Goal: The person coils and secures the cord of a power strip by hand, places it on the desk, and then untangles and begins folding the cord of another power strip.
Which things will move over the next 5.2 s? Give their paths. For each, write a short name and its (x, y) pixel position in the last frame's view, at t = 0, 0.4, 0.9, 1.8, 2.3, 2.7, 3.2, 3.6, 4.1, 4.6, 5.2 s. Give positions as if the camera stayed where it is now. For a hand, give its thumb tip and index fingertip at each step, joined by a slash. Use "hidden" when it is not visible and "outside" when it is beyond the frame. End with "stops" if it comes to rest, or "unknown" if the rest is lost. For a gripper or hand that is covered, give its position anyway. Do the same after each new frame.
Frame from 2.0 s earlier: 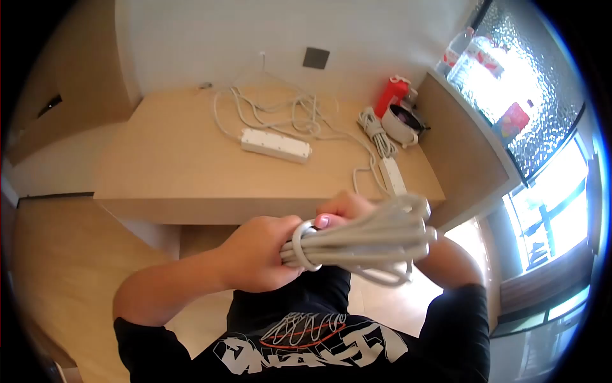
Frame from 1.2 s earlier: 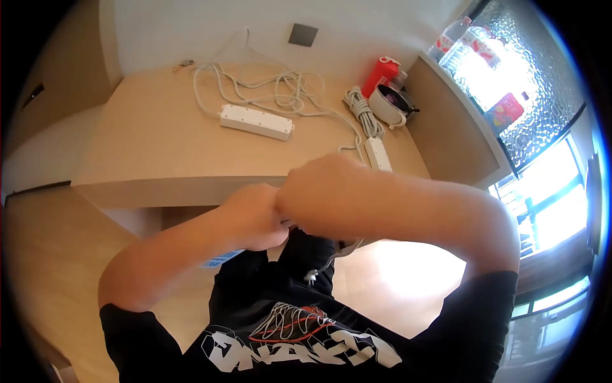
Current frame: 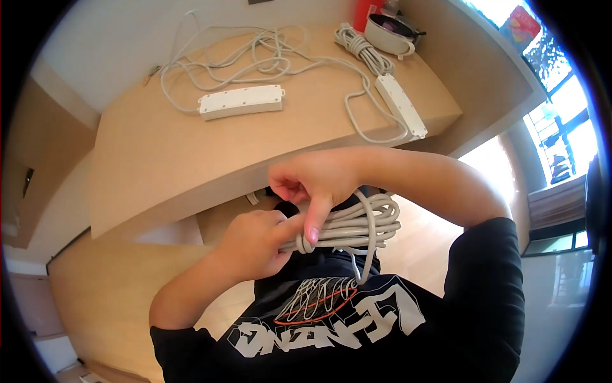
white power strip with blue sockets and coiled cord: (330, 230) (329, 208) (339, 229) (341, 212) (312, 205) (316, 191) (296, 185) (276, 187) (282, 201) (283, 208) (274, 203)
left hand: (285, 247)/(314, 220) (284, 218)/(321, 198) (316, 242)/(331, 212) (354, 278)/(315, 204) (333, 230)/(321, 194) (337, 224)/(314, 176) (319, 217)/(316, 188) (292, 219)/(297, 195) (295, 244)/(303, 220) (294, 240)/(302, 228) (289, 227)/(285, 213)
right hand: (310, 245)/(295, 193) (361, 188)/(365, 184) (358, 182)/(349, 179) (340, 252)/(348, 212) (334, 225)/(340, 206) (314, 218)/(329, 187) (305, 184)/(302, 168) (302, 228)/(292, 175) (304, 241)/(296, 191) (311, 225)/(301, 204) (344, 217)/(351, 214)

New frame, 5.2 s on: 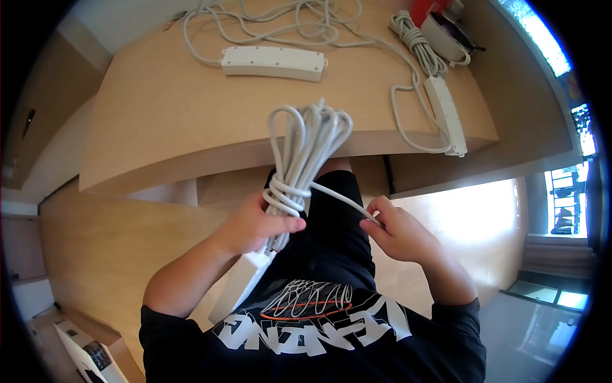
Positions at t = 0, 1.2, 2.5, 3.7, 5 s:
white power strip with blue sockets and coiled cord: (289, 190) (341, 236) (334, 189) (354, 159) (338, 176)
left hand: (303, 225)/(300, 205) (322, 269)/(346, 202) (334, 219)/(319, 184) (349, 185)/(342, 137) (361, 211)/(344, 167)
right hand: (364, 222)/(372, 220) (375, 219)/(348, 205) (335, 219)/(340, 193) (356, 178)/(350, 143) (367, 221)/(366, 185)

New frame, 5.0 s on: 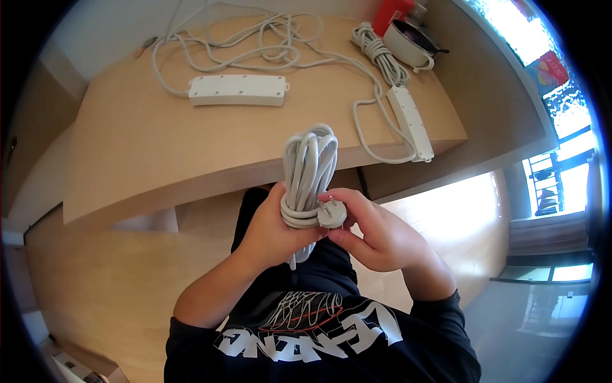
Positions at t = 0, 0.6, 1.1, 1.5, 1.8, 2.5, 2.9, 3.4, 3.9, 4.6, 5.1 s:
white power strip with blue sockets and coiled cord: (302, 199) (307, 236) (304, 253) (306, 253) (313, 250) (320, 250) (321, 252) (324, 256) (314, 249) (317, 254) (322, 242)
left hand: (328, 229)/(308, 189) (328, 287)/(316, 225) (281, 234)/(275, 213) (294, 227)/(287, 224) (310, 228)/(304, 227) (305, 259)/(304, 233) (306, 252)/(297, 238) (313, 247)/(309, 236) (286, 222)/(298, 205) (290, 231)/(286, 194) (264, 190)/(291, 185)
right hand: (333, 239)/(328, 205) (303, 251)/(321, 233) (302, 263)/(321, 250) (303, 265)/(317, 250) (308, 263)/(320, 245) (314, 261)/(323, 233) (323, 258)/(328, 234) (317, 235)/(334, 234) (310, 258)/(314, 232) (324, 293)/(320, 244) (373, 295)/(362, 215)

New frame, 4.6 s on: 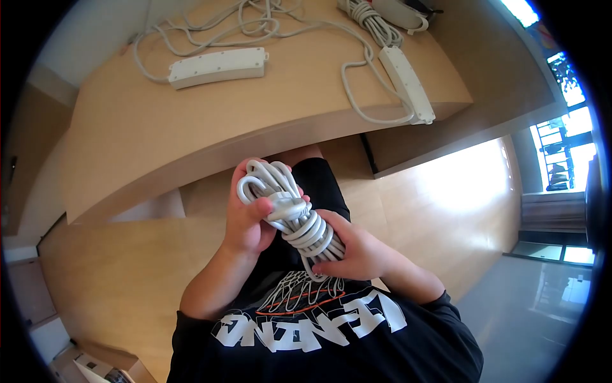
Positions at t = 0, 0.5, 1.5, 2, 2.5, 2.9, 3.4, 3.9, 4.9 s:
white power strip with blue sockets and coiled cord: (304, 228) (308, 214) (312, 223) (303, 200) (269, 231) (258, 237) (232, 228) (236, 231) (269, 203)
left hand: (267, 204)/(266, 165) (239, 162)/(269, 155) (237, 219)/(239, 174) (227, 214)/(270, 206) (280, 271)/(287, 205) (273, 275)/(273, 204) (233, 260)/(240, 190) (249, 258)/(236, 191) (288, 293)/(286, 179)
right hand: (317, 272)/(311, 218) (367, 274)/(352, 183) (341, 257)/(375, 199) (323, 236)/(340, 205) (319, 262)/(319, 209) (327, 275)/(317, 245) (323, 284)/(318, 249) (312, 269)/(313, 251) (256, 254)/(249, 161)

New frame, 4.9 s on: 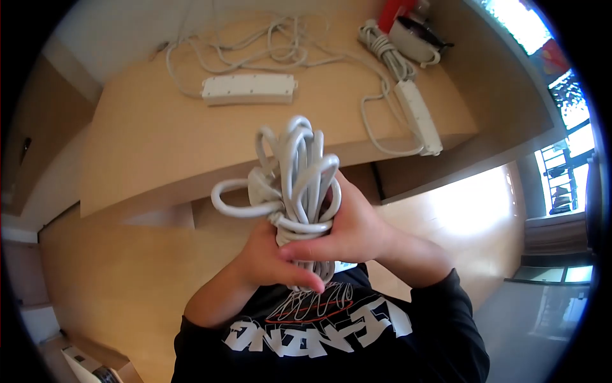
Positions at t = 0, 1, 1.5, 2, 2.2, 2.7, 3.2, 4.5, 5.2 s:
white power strip with blue sockets and coiled cord: (302, 215) (457, 139) hidden (426, 29) (407, 27) (401, 33) (399, 46) (399, 54) (394, 43)
white power strip with long loose cord: (249, 88) (249, 88) (249, 88) (249, 88) (249, 88) (249, 88) (249, 88) (249, 88) (212, 92)
left hand: (313, 294)/(315, 197) (469, 213)/(474, 160) (454, 248)/(469, 141) (343, 236)/(314, 164) (331, 225)/(301, 159) (338, 220)/(310, 165) (337, 219)/(311, 169) (205, 168)/(194, 156) (145, 85)/(141, 79)
right hand: (289, 258)/(286, 179) (443, 217)/(451, 117) (557, 110)/(547, 88) (423, 48)/(429, 43) (405, 49)/(420, 46) (397, 42)/(406, 46) (407, 48)/(408, 52) (386, 27)/(384, 22) (273, 72)/(282, 51)

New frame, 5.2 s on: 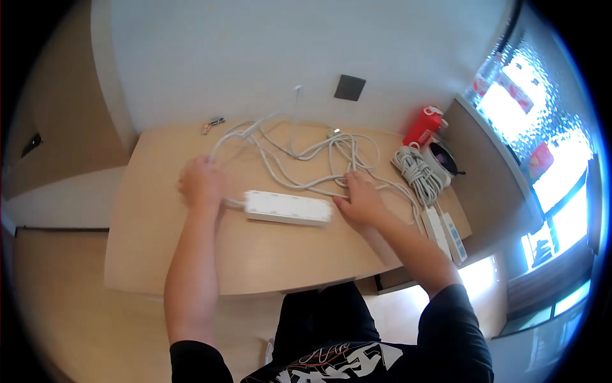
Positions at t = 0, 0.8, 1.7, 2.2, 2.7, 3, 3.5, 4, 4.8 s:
white power strip with long loose cord: (288, 208) (213, 211) (221, 234) (220, 231) (202, 217) (207, 217) (203, 213) (325, 247) hidden
left hand: (213, 172)/(207, 162) (280, 246)/(276, 232) (293, 243)/(292, 200) (318, 217)/(301, 211) (284, 187)/(273, 183) (304, 233)/(306, 203) (235, 157)/(253, 162) (420, 56)/(419, 62) unknown
right hand: (340, 198)/(348, 179) (347, 223)/(359, 202) (528, 126)/(514, 127) (534, 126)/(516, 131) (385, 280)/(398, 275) (362, 214)/(384, 222) (435, 182)/(433, 176) (345, 267)/(340, 240) (447, 217)/(451, 152)

